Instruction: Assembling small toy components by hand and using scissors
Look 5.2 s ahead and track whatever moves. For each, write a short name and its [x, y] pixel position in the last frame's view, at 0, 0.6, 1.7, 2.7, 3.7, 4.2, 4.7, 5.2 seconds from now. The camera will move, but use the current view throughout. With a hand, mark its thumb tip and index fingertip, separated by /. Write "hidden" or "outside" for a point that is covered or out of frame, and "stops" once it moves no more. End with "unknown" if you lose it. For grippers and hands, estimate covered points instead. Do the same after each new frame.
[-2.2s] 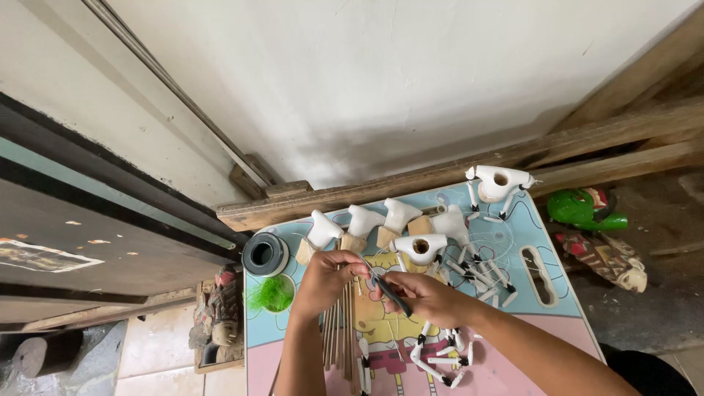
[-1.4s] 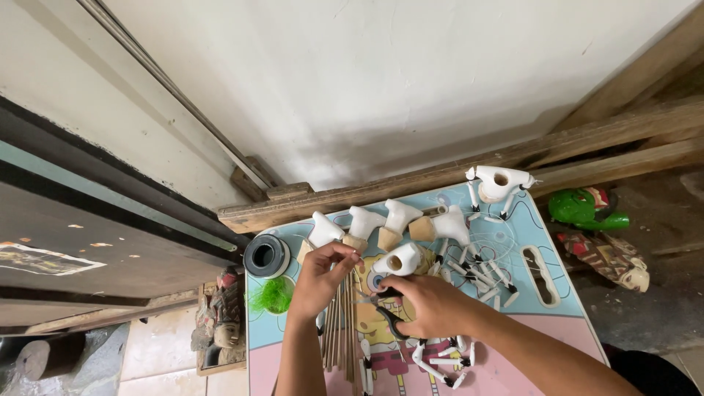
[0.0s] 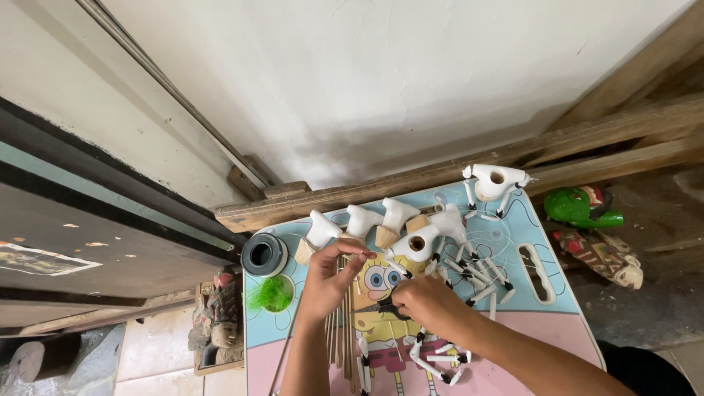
white puppet torso with wooden base and string: [416, 244] [414, 245] [409, 243] [398, 298] stops
left hand: [365, 255]/[367, 257] [361, 259]/[374, 256] [372, 257]/[363, 255] [392, 274]/[384, 252] [396, 259]/[396, 258] [395, 260]/[399, 258] [393, 260]/[394, 260] [392, 268]/[395, 264]
right hand: [398, 313]/[406, 313] [387, 303]/[388, 303] [409, 256]/[399, 229] [396, 296]/[391, 265] [404, 247]/[399, 242] [413, 235]/[409, 226] [408, 256]/[404, 255] [414, 251]/[408, 250]

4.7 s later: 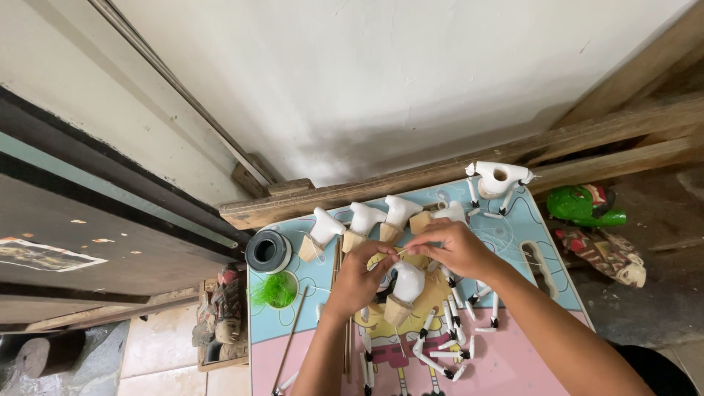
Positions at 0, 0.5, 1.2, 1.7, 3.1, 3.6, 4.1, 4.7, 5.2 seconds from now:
right hand: [411, 251]/[407, 250] [417, 246]/[411, 246] [401, 260]/[394, 255] [416, 239]/[413, 235] [415, 243]/[411, 250] [421, 238]/[415, 244] [401, 257]/[397, 251] stops

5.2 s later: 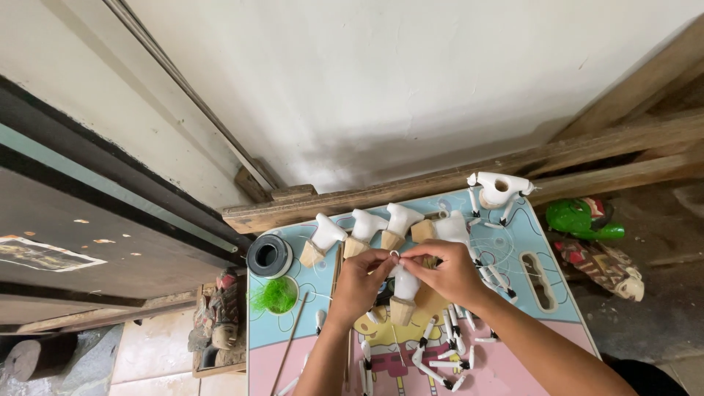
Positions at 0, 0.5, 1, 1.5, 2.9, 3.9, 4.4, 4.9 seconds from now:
right hand: [403, 262]/[401, 259] [403, 262]/[404, 256] [407, 264]/[405, 259] [409, 261]/[404, 258] [409, 257]/[403, 254] [414, 256]/[408, 253] [410, 253]/[404, 247] [414, 251]/[406, 244]

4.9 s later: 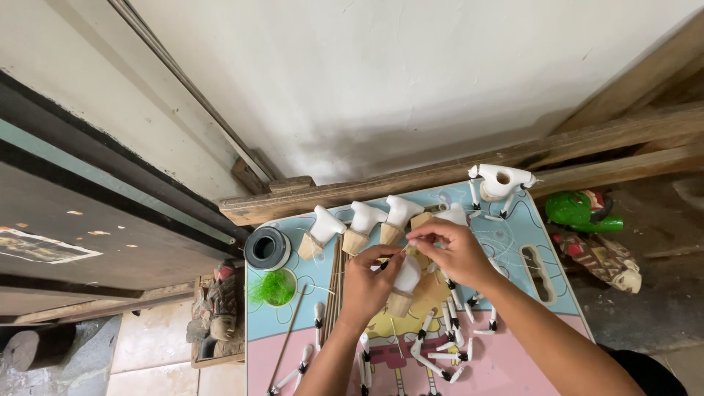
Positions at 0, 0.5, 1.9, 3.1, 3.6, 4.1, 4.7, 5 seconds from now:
right hand: [414, 245]/[407, 237] [413, 252]/[406, 247] [414, 246]/[413, 243] [419, 242]/[415, 240] [425, 245]/[421, 245] [429, 241]/[424, 239] [406, 252]/[402, 244] [405, 253]/[401, 245]

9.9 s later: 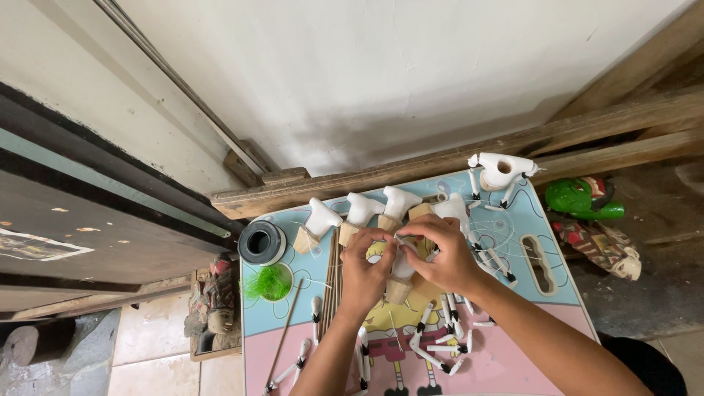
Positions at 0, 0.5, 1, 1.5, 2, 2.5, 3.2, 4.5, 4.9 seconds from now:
left hand: [394, 243]/[394, 241] [394, 243]/[394, 240] [395, 243]/[394, 240] [397, 244]/[396, 240] [397, 242]/[396, 239] [392, 238]/[394, 238] [394, 238]/[389, 231] [391, 250]/[384, 232] [416, 272]/[402, 242]

